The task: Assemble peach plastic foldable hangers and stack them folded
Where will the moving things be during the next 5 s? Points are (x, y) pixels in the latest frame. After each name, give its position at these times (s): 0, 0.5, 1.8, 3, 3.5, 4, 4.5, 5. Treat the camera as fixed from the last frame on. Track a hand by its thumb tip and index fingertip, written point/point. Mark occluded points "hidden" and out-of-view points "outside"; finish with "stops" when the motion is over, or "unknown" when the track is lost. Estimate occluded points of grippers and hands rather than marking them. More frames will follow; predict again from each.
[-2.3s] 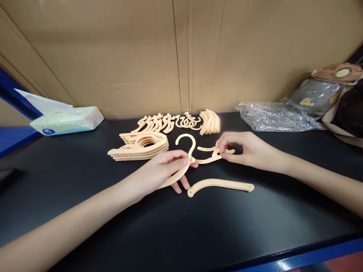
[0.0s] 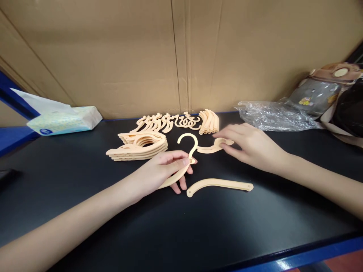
peach hanger arm with hook: (181, 172) (182, 172) (181, 173) (181, 173) (184, 176) (183, 179) (183, 183) (186, 184)
curved peach hanger arm: (219, 183) (215, 193) (219, 177) (227, 169) (226, 171) (225, 169) (226, 172) (228, 179)
left hand: (194, 159)/(197, 166) (195, 160)/(196, 169) (193, 161)/(194, 170) (194, 160)/(188, 174) (199, 163)/(199, 179) (200, 168)/(202, 180) (204, 173)/(198, 182) (203, 173)/(199, 181)
right hand: (221, 146)/(214, 143) (224, 183)/(213, 187) (228, 180)/(232, 179) (216, 170)/(211, 167) (211, 178)/(208, 172) (210, 177)/(213, 173) (209, 181)/(220, 179) (210, 189)/(217, 183)

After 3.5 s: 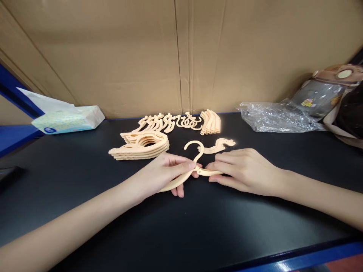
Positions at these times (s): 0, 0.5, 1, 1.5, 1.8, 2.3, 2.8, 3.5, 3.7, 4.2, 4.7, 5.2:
peach hanger arm with hook: (185, 176) (185, 179) (185, 182) (187, 183) (188, 182) (189, 182) (189, 183) (189, 183) (189, 184) (189, 184) (200, 188) (211, 182)
curved peach hanger arm: (227, 172) (226, 169) (227, 172) (229, 179) (229, 180) (229, 180) (228, 177) (227, 168) (226, 167) (216, 156) (211, 156) (212, 149)
left hand: (201, 163)/(201, 179) (201, 168)/(203, 180) (205, 173)/(199, 181) (205, 173)/(200, 181) (202, 171)/(202, 178) (204, 171)/(204, 181) (204, 173)/(202, 184) (203, 174)/(202, 185) (203, 175)/(203, 185) (204, 176)/(204, 184) (210, 188)/(210, 186) (204, 188)/(206, 182)
right hand: (212, 178)/(209, 172) (211, 177)/(215, 173) (210, 181)/(221, 179) (211, 189)/(218, 183) (211, 186)/(221, 185) (213, 186)/(221, 186) (214, 185)/(222, 187) (213, 182)/(222, 176) (213, 179)/(220, 172) (212, 175)/(214, 168) (213, 175)/(211, 171) (214, 167)/(215, 162)

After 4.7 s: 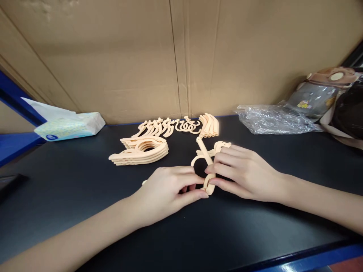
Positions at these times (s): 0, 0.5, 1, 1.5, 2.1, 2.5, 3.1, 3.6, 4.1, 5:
peach hanger arm with hook: (199, 192) (209, 186) (217, 181) (222, 179) (227, 175) (229, 174) (232, 175) (234, 174) stops
curved peach hanger arm: (209, 161) (210, 153) (208, 154) (210, 159) (215, 159) (218, 159) stops
small peach hanger clip: (216, 151) (216, 151) (216, 151) (216, 151) (216, 151) (216, 151) (216, 150) (214, 151) (209, 149) (194, 172)
left hand: (208, 192)/(208, 190) (202, 192)/(204, 186) (197, 180)/(201, 177) (195, 174)/(197, 173) (191, 171)/(193, 170) (193, 173)/(199, 170) (193, 176)/(202, 173) (193, 178)/(204, 173) (192, 175)/(203, 164) (195, 174)/(191, 176)
right hand: (211, 180)/(209, 175) (211, 171)/(213, 166) (220, 163)/(214, 164) (221, 165)/(219, 168) (226, 161)/(227, 165) (234, 141)/(232, 142) (232, 149)/(235, 147) (232, 147)/(232, 150) (231, 146)/(231, 147) (212, 174)/(216, 174)

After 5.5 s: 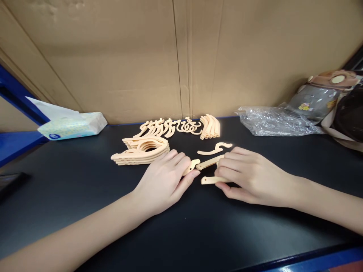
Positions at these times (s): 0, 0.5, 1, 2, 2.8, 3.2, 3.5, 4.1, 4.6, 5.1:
peach hanger arm with hook: (235, 181) (234, 175) (234, 168) (233, 173) (232, 174) (232, 174) (232, 175) (231, 177) (230, 182) (227, 182)
curved peach hanger arm: (221, 158) (219, 148) (220, 142) (217, 144) (217, 149) (218, 146) (218, 152) (215, 145) (220, 155) (219, 148)
small peach hanger clip: (185, 171) (182, 169) (186, 177) (189, 182) (189, 182) (189, 182) (189, 184) hidden hidden (169, 172)
left hand: (197, 170)/(184, 180) (193, 166)/(183, 177) (196, 175)/(189, 182) (205, 185)/(186, 186) (203, 185)/(184, 183) (203, 183)/(184, 182) (201, 182)/(183, 183) (204, 188)/(189, 185) (199, 183)/(188, 187) (189, 185)/(190, 189)
right hand: (219, 179)/(224, 183) (220, 179)/(224, 181) (218, 172)/(218, 173) (216, 181)/(207, 176) (216, 180)/(207, 179) (216, 181)/(206, 176) (216, 181)/(207, 182) (216, 182)/(206, 178) (223, 159)/(224, 161) (223, 154)/(216, 156)

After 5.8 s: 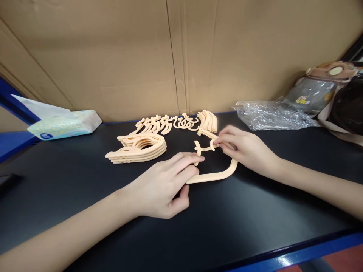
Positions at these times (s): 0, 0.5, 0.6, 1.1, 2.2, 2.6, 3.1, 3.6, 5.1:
peach hanger arm with hook: (221, 175) (220, 179) (219, 179) (219, 178) (219, 177) (218, 180) (198, 196) (195, 197) (170, 165)
curved peach hanger arm: (218, 139) (218, 140) (217, 141) (217, 142) (212, 150) (210, 153) (211, 168) (211, 171) (192, 188)
small peach hanger clip: (196, 162) (202, 161) (204, 162) (207, 169) (198, 165) (195, 161) (192, 161) (194, 161) (190, 159)
left hand: (189, 184)/(196, 180) (196, 186)/(204, 178) (195, 186)/(206, 180) (188, 186)/(206, 182) (189, 174)/(201, 169) (188, 165)/(192, 160) (184, 163)/(188, 159) (184, 164)/(191, 160) (177, 162)/(185, 162)
right hand: (223, 145)/(215, 146) (222, 146)/(212, 147) (222, 146)/(212, 147) (219, 149)/(211, 148) (216, 154)/(209, 157) (213, 162)/(206, 163) (215, 170)/(201, 169) (214, 170)/(201, 168) (217, 151)/(218, 148)

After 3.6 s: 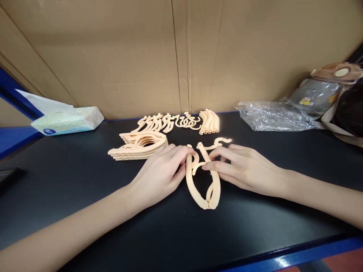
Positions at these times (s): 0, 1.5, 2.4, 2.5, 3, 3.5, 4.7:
peach hanger arm with hook: (197, 196) (172, 163) (172, 163) (172, 163) (174, 161) stops
curved peach hanger arm: (213, 170) (193, 187) (193, 188) (191, 188) (191, 185) (191, 184) (189, 174)
small peach hanger clip: (216, 143) (219, 144) (225, 156) (224, 155) (228, 156) (228, 150) (228, 161)
left hand: (187, 162)/(193, 159) (179, 160)/(187, 161) (184, 161)/(184, 163) (182, 162)/(184, 164) (180, 160)/(187, 162) (202, 187)/(202, 171) (198, 175)/(194, 181)
right hand: (216, 169)/(203, 166) (219, 150)/(219, 147) (224, 156)/(213, 154) (221, 160)/(215, 156) (222, 156)/(224, 160) (218, 153)/(220, 154) (218, 161)/(227, 169)

